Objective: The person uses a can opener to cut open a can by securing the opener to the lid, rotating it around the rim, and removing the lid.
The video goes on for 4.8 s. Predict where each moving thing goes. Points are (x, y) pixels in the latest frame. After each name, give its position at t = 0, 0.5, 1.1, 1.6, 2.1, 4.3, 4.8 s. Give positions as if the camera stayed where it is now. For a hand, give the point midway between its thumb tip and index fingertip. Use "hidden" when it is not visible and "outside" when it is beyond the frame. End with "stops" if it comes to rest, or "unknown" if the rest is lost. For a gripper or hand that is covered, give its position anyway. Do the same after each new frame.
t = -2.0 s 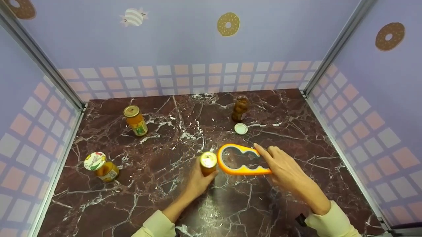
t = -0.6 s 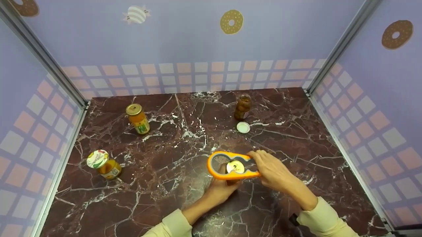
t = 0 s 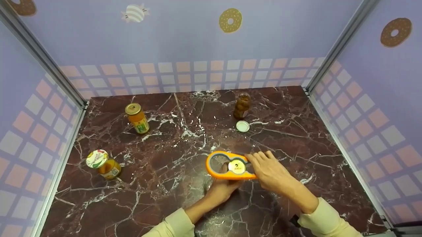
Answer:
right hand: (250, 160) (247, 161) (248, 160) (252, 161) (253, 162) (238, 156) (240, 156)

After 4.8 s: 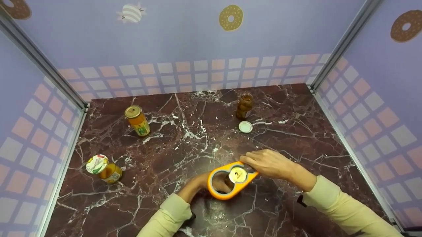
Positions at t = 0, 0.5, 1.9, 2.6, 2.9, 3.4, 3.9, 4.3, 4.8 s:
orange jar opener: (239, 175) (240, 169) (256, 162) stops
slim jar of orange preserve: hidden hidden (223, 156) (222, 140) (221, 134) (218, 124) (217, 114) (216, 111) (216, 107)
small gold lid: (238, 174) (240, 168) (256, 162) stops
right hand: (243, 160) (249, 155) (264, 156) (264, 156) (264, 156) (262, 157) (265, 156) stops

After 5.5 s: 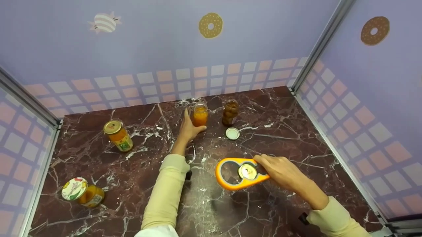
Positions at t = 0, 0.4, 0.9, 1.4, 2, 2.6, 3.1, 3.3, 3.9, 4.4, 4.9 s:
orange jar opener: (248, 172) (246, 174) (245, 175) (242, 179) (241, 182) (241, 184) (240, 183) (239, 183) (242, 182) (239, 183) (238, 183)
small gold lid: (247, 172) (247, 173) (245, 175) (242, 180) (242, 184) (243, 185) (241, 186) (240, 185) (212, 167) (200, 145) (201, 139)
left hand: (193, 114) (191, 118) (222, 164) (229, 179) (231, 180) (234, 180) (234, 181) (233, 183) (207, 166) (196, 144) (196, 139)
right hand: (257, 163) (256, 165) (254, 166) (251, 167) (250, 170) (249, 170) (247, 170) (246, 169) (248, 169) (247, 171) (245, 172)

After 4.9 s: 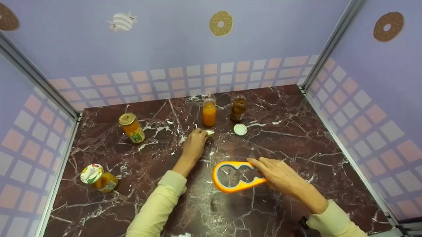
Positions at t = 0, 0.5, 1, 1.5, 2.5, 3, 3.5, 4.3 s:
left hand: (205, 133) (207, 133) (209, 136) (208, 135) (210, 135) (201, 146) (163, 163) (93, 185)

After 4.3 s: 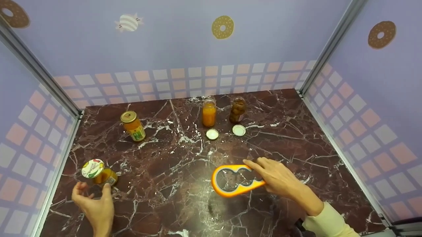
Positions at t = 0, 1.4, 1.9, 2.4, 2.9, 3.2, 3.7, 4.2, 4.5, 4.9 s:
orange jar opener: (243, 179) (243, 177) (244, 173) (247, 171) (249, 169) (249, 169) (246, 170) (241, 174) stops
labeled jar of yellow preserve: (105, 177) (113, 172) (137, 173) (165, 175) (193, 177) (209, 180) (227, 181) (233, 184) stops
white patterned lid: (93, 168) (104, 164) (132, 165) (162, 167) (192, 169) (208, 172) (229, 173) (235, 176) stops
left hand: (94, 180) (111, 164) (137, 166) (166, 167) (194, 170) (209, 172) (228, 174) (235, 176) stops
right hand: (251, 167) (251, 166) (253, 165) (257, 162) (259, 160) (257, 160) (255, 160) (249, 164) stops

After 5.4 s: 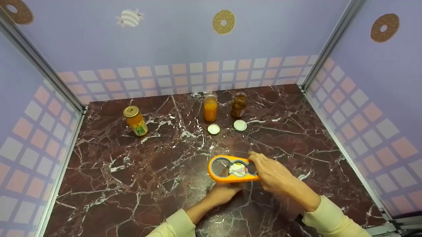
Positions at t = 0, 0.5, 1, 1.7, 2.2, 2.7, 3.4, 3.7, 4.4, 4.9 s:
labeled jar of yellow preserve: (235, 178) (236, 178) (235, 179) (235, 179) (235, 179) (235, 178) (234, 178) (234, 178) (232, 175) (218, 170)

